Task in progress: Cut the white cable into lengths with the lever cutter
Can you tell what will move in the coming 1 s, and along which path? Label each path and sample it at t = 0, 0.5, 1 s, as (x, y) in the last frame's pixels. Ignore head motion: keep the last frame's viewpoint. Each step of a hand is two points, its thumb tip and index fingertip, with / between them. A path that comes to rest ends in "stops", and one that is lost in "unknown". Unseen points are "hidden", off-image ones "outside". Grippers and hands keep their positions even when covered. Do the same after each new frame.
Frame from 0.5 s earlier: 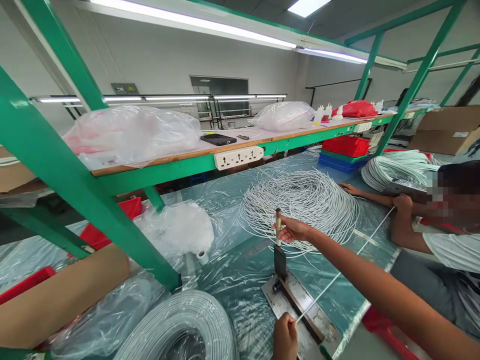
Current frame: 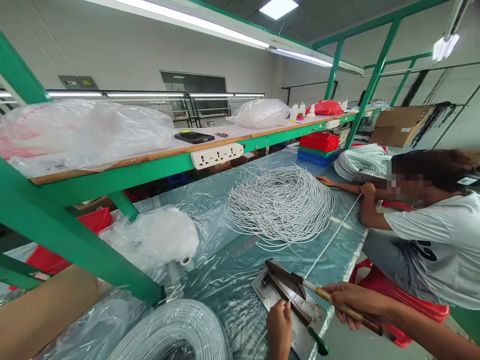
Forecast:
lever cutter blade arm with handle: (321, 293) (319, 299) (319, 303)
left hand: (285, 301)/(289, 307) (290, 291)/(288, 310) (288, 291)/(284, 309)
right hand: (329, 304)/(317, 300) (332, 327)/(333, 320) (339, 338)/(337, 326)

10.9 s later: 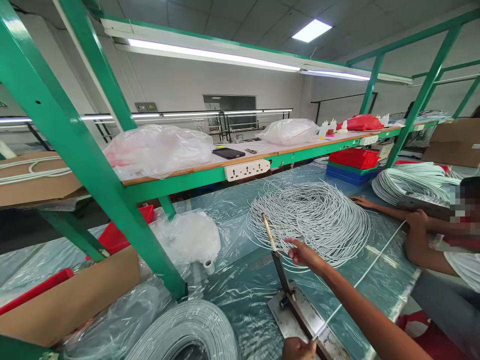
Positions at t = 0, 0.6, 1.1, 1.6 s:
lever cutter blade arm with handle: (274, 249) (302, 267) (344, 334) (348, 343)
left hand: (314, 336)/(309, 357) (310, 337)/(306, 344) unknown
right hand: (287, 241)/(281, 245) (302, 249)/(299, 261) outside/(345, 351) outside

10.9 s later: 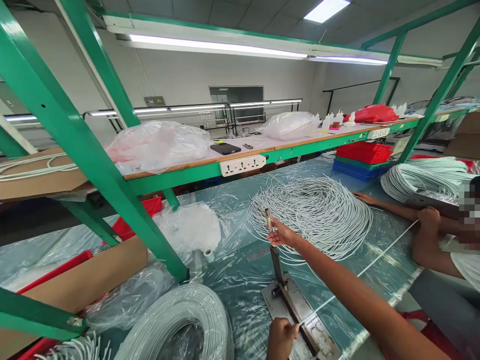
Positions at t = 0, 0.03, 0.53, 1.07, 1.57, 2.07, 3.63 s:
lever cutter blade arm with handle: (272, 241) (274, 241) (316, 290) (327, 316) (330, 326) (331, 328) (331, 331)
left hand: (296, 320)/(298, 336) (296, 320)/(298, 336) (300, 318)/(298, 327) (296, 310)/(289, 321) (300, 310)/(295, 325) (297, 307)/(295, 324) (296, 308)/(294, 324)
right hand: (274, 216)/(266, 228) (277, 217)/(269, 229) (317, 287)/(310, 279) (334, 334)/(328, 331) (334, 350)/(337, 350) (337, 352)/(337, 348) outside

